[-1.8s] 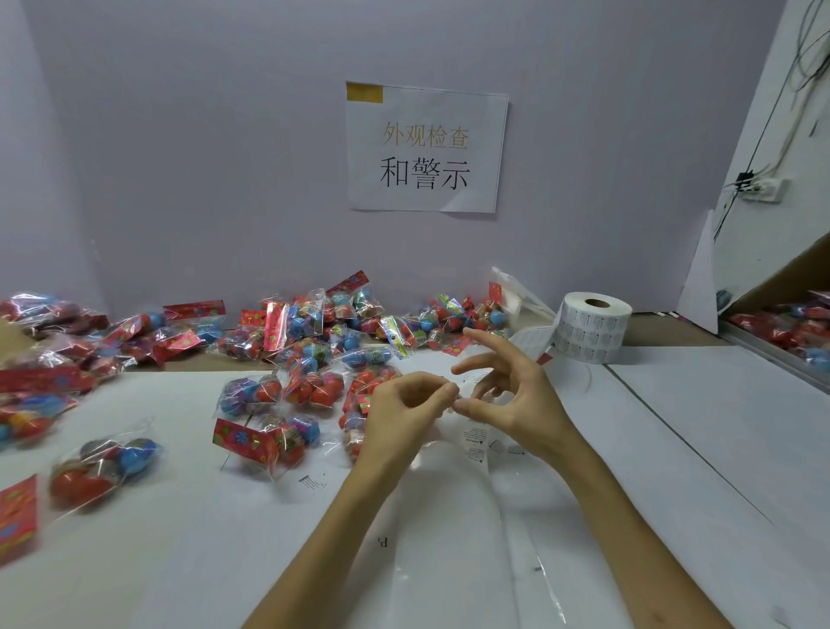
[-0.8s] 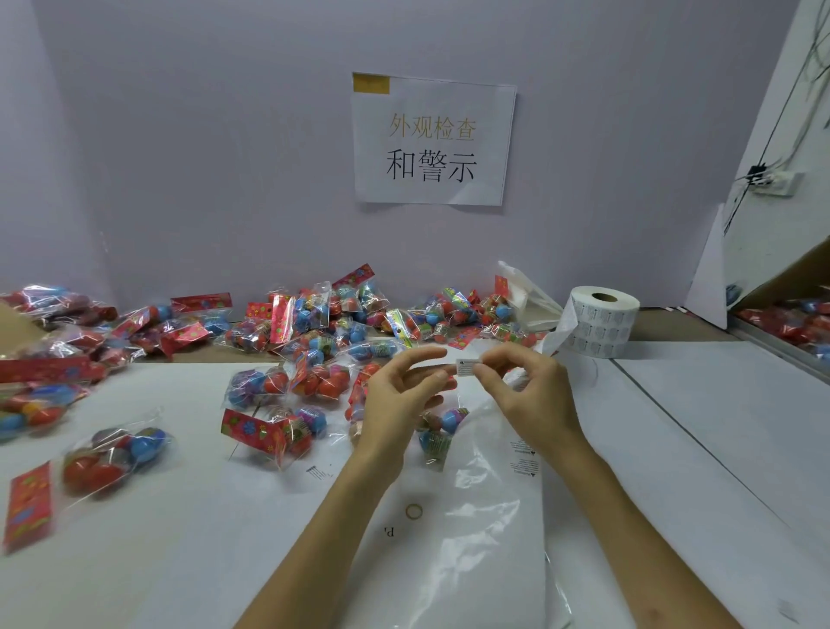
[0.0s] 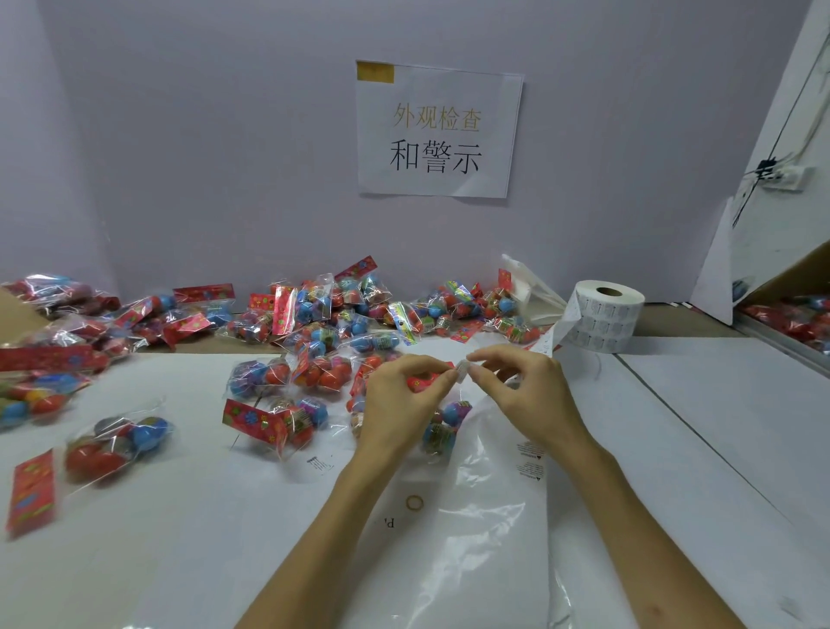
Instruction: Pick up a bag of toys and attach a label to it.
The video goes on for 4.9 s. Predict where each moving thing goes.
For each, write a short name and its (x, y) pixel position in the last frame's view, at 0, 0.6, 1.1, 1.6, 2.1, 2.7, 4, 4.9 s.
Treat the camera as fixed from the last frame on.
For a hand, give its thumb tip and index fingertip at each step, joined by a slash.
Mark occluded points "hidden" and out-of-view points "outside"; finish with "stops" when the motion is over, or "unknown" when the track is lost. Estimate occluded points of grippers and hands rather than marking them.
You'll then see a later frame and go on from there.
small white label sticker: (462, 370) (490, 374) (506, 327) (507, 303) (452, 354) (440, 359) (461, 375) (469, 392)
clear bag of colorful toys with red header: (444, 415) (444, 415) (456, 395) (441, 361) (392, 343) (396, 342) (421, 350) (430, 356)
long white label backing strip: (495, 482) (518, 497) stops
left hand: (454, 367)/(451, 364) (417, 374)/(426, 358) (419, 378)/(430, 363) (466, 373)/(456, 370) (414, 341)/(406, 349) (422, 343)/(417, 346) (462, 377)/(440, 358) (467, 371)/(445, 358)
right hand: (468, 366)/(467, 354) (483, 376)/(492, 372) (464, 386)/(502, 325) (476, 351)/(509, 305) (482, 340)/(457, 354) (474, 355)/(449, 360) (462, 366)/(461, 372) (467, 363)/(473, 382)

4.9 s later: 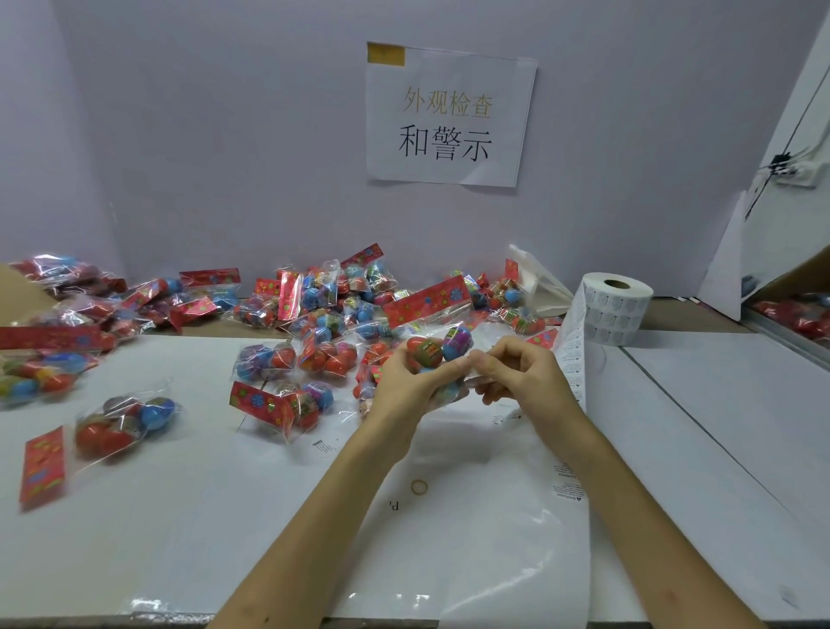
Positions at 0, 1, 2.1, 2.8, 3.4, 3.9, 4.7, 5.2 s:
small white label sticker: (475, 380) (466, 367) (470, 366) (470, 352) (466, 358) (472, 357) (474, 360) (488, 390)
clear bag of colorful toys with red header: (437, 342) (435, 342) (440, 345) (430, 338) (434, 338) (433, 339) (436, 336) (460, 352)
left hand: (473, 359)/(452, 346) (462, 351)/(451, 346) (463, 366)/(450, 347) (452, 358)/(441, 348) (457, 358)/(439, 345) (463, 357)/(450, 347) (468, 364)/(446, 338) (473, 408)/(465, 360)
right hand: (474, 350)/(479, 370) (475, 358)/(474, 367) (477, 355)/(473, 362) (453, 372)/(458, 352) (452, 382)/(457, 344) (457, 374)/(463, 334) (478, 348)/(461, 356) (486, 339)/(471, 339)

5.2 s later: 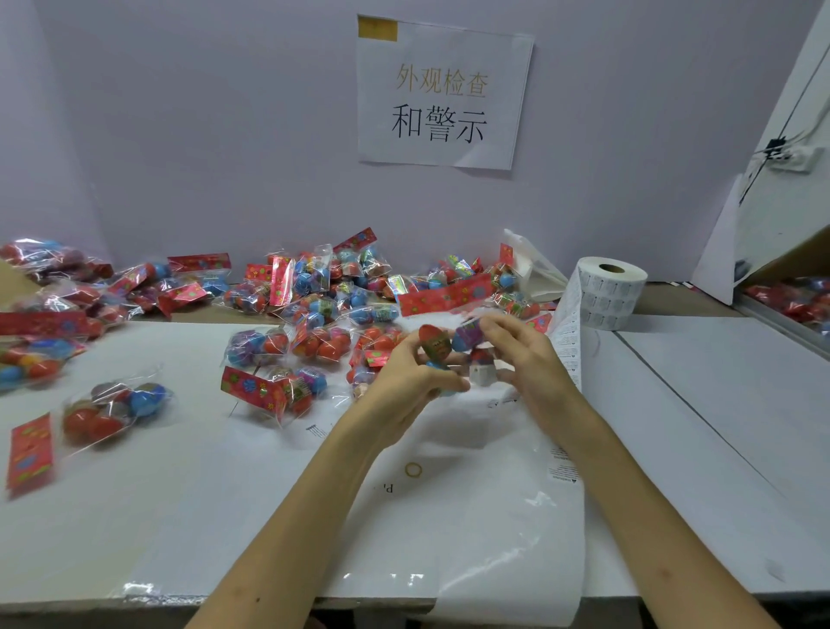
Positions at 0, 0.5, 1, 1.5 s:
small white label sticker: (482, 374) (485, 403) (479, 433) hidden
clear bag of colorful toys with red header: (454, 336) (461, 369) (469, 392) outside
left hand: (467, 392)/(459, 344) (453, 347)/(465, 348) (472, 354)/(478, 369) (431, 333)/(449, 348)
right hand: (480, 322)/(465, 323) (473, 341)/(470, 339) (475, 355)/(475, 352) (712, 278)/(705, 277)

